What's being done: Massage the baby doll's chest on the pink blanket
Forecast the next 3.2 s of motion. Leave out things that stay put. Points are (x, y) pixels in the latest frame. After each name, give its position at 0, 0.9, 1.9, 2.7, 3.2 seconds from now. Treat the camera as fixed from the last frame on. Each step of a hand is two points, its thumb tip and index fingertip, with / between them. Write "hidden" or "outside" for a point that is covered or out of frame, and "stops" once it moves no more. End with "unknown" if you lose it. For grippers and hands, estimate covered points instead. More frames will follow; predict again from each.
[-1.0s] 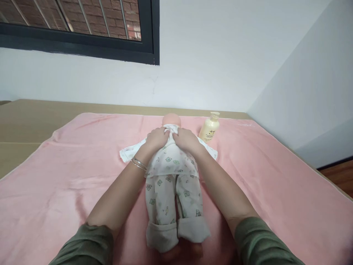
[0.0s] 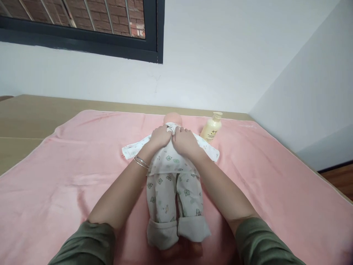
left hand: (169, 131)/(170, 131) (169, 128)/(168, 129) (152, 110)/(156, 108) (165, 107)/(170, 108) (197, 101)/(207, 104)
right hand: (174, 134)/(177, 129) (175, 130)/(177, 126) (165, 135)/(171, 121) (204, 107)/(206, 95) (215, 106)/(216, 103)

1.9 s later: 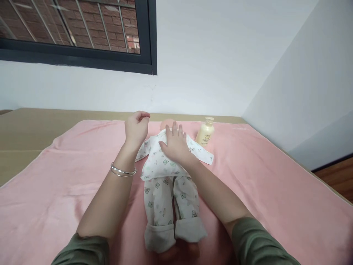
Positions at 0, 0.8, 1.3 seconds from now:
left hand: (146, 119)/(151, 116) (158, 116)/(163, 116) (189, 108)/(199, 110)
right hand: (160, 142)/(166, 128) (195, 114)/(196, 102) (205, 112)/(207, 109)

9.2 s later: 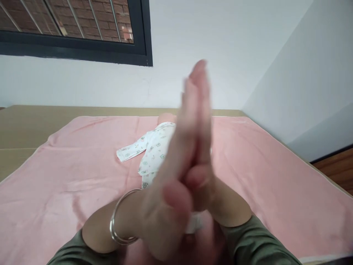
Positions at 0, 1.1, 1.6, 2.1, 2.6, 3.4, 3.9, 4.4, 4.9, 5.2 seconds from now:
baby doll in white patterned pajamas: (157, 160) (157, 160) (157, 160) (157, 160) (171, 166) (171, 169) stops

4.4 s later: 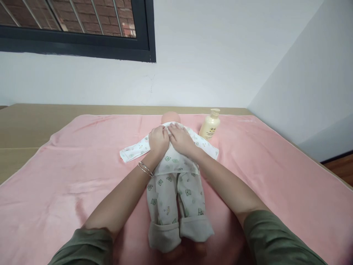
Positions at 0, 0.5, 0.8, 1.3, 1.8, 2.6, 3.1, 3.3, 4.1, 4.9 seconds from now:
left hand: (164, 128)/(168, 130) (167, 131)/(167, 133) (171, 137)/(171, 137) (169, 137)/(168, 136) (165, 126)/(166, 129) (171, 133)/(166, 134) (170, 130)/(165, 134) (173, 134)/(169, 138) (171, 135)/(167, 137) (170, 140)/(168, 141)
right hand: (170, 135)/(168, 126) (172, 135)/(174, 129) (173, 130)/(177, 131) (174, 129)/(176, 129) (179, 132)/(179, 137) (173, 129)/(177, 133) (173, 131)/(177, 134) (175, 127)/(179, 132) (174, 128)/(179, 133) (174, 130)/(179, 132)

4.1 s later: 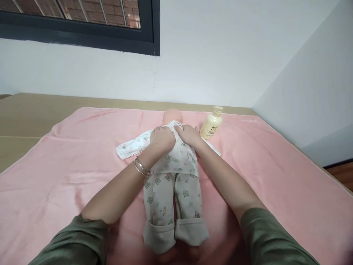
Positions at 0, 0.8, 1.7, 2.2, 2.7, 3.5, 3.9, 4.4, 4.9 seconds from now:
left hand: (172, 132)/(167, 134) (170, 137)/(169, 137) (169, 126)/(163, 129) (169, 126)/(164, 129) (169, 126)/(165, 128) (167, 125)/(166, 130) (167, 130)/(166, 134) (166, 139)/(165, 139) (171, 133)/(166, 131)
right hand: (175, 124)/(179, 130) (175, 127)/(179, 129) (173, 127)/(177, 129) (173, 127)/(176, 129) (173, 129)/(177, 129) (173, 129)/(178, 130) (172, 131)/(177, 128) (176, 126)/(178, 129) (175, 127)/(178, 129)

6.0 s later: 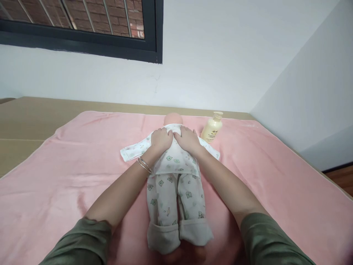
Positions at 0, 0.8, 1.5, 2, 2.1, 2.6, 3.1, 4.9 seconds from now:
right hand: (174, 131)/(178, 128) (174, 133)/(178, 132) (176, 135)/(179, 138) (176, 131)/(180, 132) (175, 134)/(179, 131) (177, 130)/(179, 131) (175, 136)/(176, 131) (176, 131)/(180, 129)

